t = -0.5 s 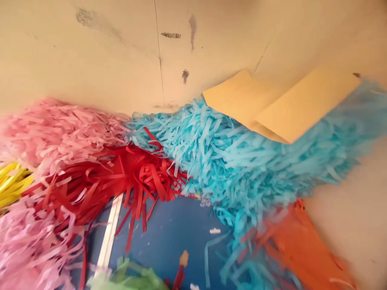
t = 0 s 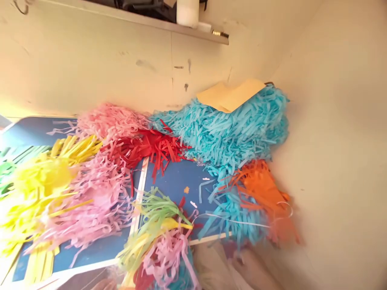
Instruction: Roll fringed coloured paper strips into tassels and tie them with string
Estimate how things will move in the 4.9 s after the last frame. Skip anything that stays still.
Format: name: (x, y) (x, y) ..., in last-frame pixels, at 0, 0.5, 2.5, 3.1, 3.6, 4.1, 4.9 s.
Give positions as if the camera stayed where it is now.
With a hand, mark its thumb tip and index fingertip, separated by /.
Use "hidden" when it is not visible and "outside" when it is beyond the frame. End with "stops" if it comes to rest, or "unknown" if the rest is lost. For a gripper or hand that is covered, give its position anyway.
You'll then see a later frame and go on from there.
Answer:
multicoloured paper tassel bunch: (160, 246) (162, 231) (181, 247) (210, 244) (205, 254) (161, 265) (151, 259)
white string: (236, 221) (253, 217) outside (215, 283) (151, 269) (178, 258) (216, 241)

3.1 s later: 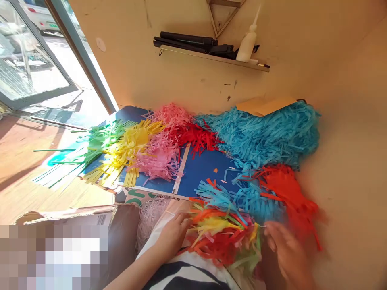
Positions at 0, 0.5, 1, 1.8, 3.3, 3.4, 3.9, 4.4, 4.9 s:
multicoloured paper tassel bunch: (223, 232) (219, 231) (183, 222) (174, 219) (202, 216) (200, 216) (193, 176) (198, 185) (199, 231)
white string: (229, 237) (184, 209) (203, 210) (235, 210) hidden hidden hidden hidden hidden
left hand: (190, 228)/(195, 223) (162, 207)/(168, 196) (159, 197)/(164, 188) (198, 219)/(190, 219) (196, 194)/(202, 190) (195, 191)/(194, 196) (210, 202)/(214, 188) (215, 218)/(219, 198) (229, 228)/(227, 207)
right hand: (269, 224)/(265, 226) (268, 225)/(264, 230) (215, 221)/(214, 230) (291, 227)/(284, 217) (235, 209)/(231, 210) (233, 202)/(234, 209) (221, 189)/(216, 200) (227, 191)/(223, 196) (225, 216)/(226, 224)

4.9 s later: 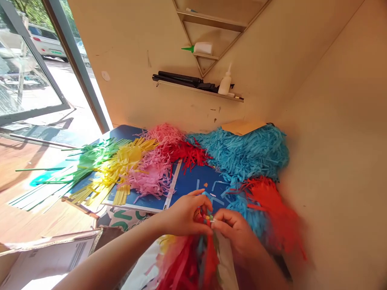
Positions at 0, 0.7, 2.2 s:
multicoloured paper tassel bunch: (190, 254) (179, 261) (155, 231)
left hand: (215, 234)/(214, 216) (207, 227)/(206, 229) (171, 224)/(176, 226)
right hand: (211, 224)/(214, 232) (211, 218)/(213, 231) (204, 248)/(205, 210)

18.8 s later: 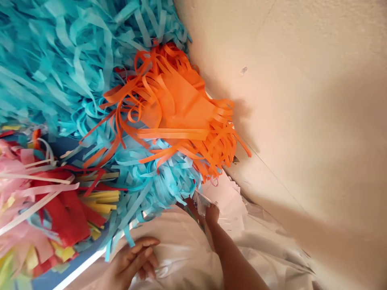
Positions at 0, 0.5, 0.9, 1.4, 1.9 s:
printed packaging bag: (204, 201) (213, 215) (211, 211) (209, 206) (234, 211)
left hand: (149, 247)/(159, 245) (152, 248)/(160, 242) (152, 251)/(160, 242) (156, 242)/(161, 235) (152, 276)/(159, 258)
right hand: (203, 210)/(206, 207) (217, 227)/(218, 224) unknown

